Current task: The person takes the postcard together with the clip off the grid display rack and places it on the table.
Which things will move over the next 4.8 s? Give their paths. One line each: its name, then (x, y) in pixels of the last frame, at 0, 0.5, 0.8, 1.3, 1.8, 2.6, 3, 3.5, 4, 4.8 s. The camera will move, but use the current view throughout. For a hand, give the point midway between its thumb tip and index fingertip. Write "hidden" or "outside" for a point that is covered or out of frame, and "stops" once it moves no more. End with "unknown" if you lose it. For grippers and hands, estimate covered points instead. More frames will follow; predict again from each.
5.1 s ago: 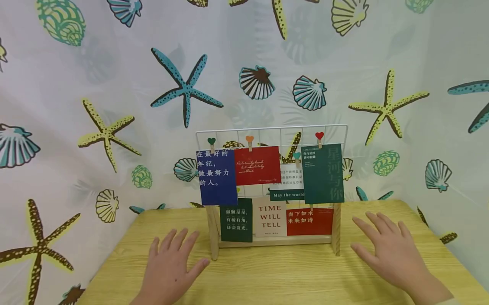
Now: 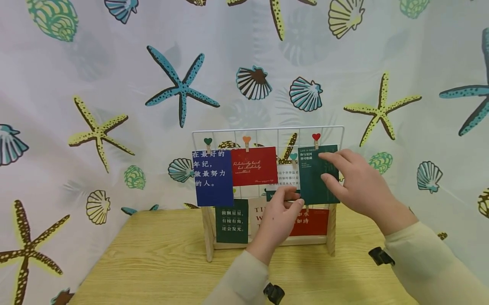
right hand: (301, 165) (302, 153) (297, 145) stops

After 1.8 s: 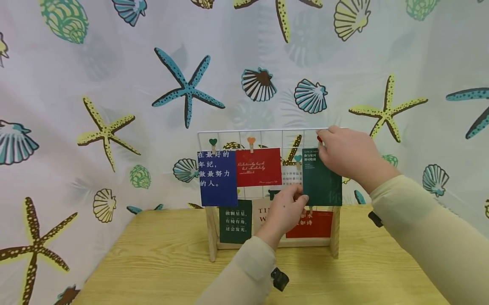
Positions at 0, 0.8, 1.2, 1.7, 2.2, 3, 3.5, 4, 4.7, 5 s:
dark green postcard with large faint characters: (322, 177) (320, 176) (320, 176) (320, 176) (320, 176) (320, 176) (319, 177) (317, 177) (309, 190) (305, 192)
wooden clip with red heart: (320, 141) (320, 142) (320, 142) (320, 143) (321, 143) (322, 145) (322, 146) (329, 142) (334, 148) (332, 153)
left hand: (288, 190) (286, 189) (286, 189) (286, 189) (286, 189) (287, 190) (286, 191) (283, 194) (276, 203) (272, 205)
right hand: (299, 143) (300, 146) (301, 145) (299, 145) (300, 144) (301, 145) (301, 145) (309, 141) (313, 148) (313, 152)

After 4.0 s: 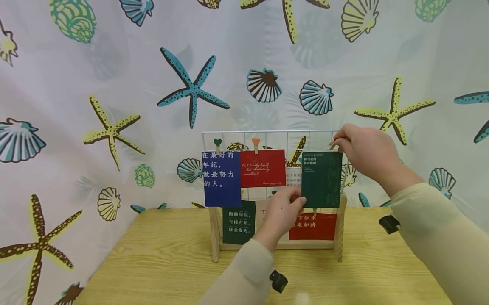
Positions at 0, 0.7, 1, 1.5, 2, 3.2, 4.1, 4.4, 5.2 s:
dark green postcard with large faint characters: (321, 180) (313, 192) (309, 194) (296, 201) (278, 218) (265, 241) (264, 244) (264, 245) (263, 248)
wooden clip with red heart: (334, 144) (339, 151) (337, 155) (331, 167) (318, 196) (305, 228) (305, 230) (304, 233) (303, 239)
left hand: (287, 195) (279, 204) (275, 206) (264, 214) (247, 229) (237, 253) (237, 254) stops
right hand: (314, 143) (318, 150) (318, 154) (311, 166) (298, 189) (288, 216) (287, 217) (287, 218) (285, 225)

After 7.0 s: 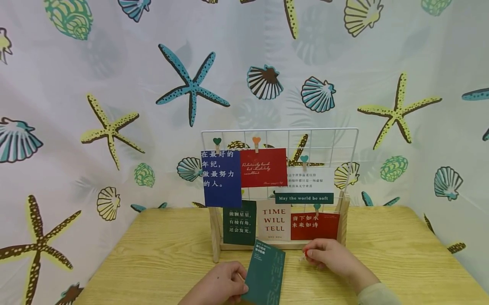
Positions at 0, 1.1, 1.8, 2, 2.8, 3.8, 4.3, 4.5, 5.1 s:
dark green postcard with large faint characters: (264, 274) (261, 282) (263, 284) stops
wooden clip with red heart: (306, 255) (303, 265) stops
left hand: (234, 271) (232, 274) (234, 277) (234, 276) (238, 268) (239, 258) (240, 251) (243, 245) (251, 233)
right hand: (286, 241) (284, 250) (282, 250) (281, 249) (283, 244) (287, 234) (288, 227) (286, 223) (290, 212)

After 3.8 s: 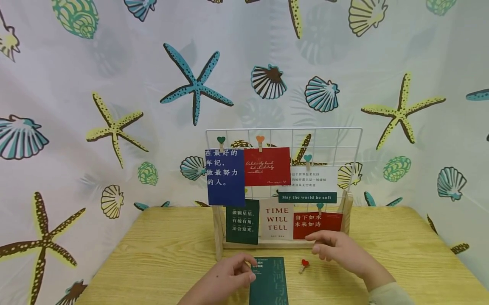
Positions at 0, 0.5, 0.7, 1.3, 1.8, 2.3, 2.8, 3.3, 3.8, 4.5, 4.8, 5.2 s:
left hand: (242, 257) (243, 249) (246, 244) (254, 232) (259, 222) (262, 213) (264, 205) (266, 197) (267, 192) stops
right hand: (290, 233) (291, 226) (289, 222) (293, 211) (295, 203) (295, 193) (296, 187) (294, 177) (291, 171) (289, 160) (286, 159) (285, 158)

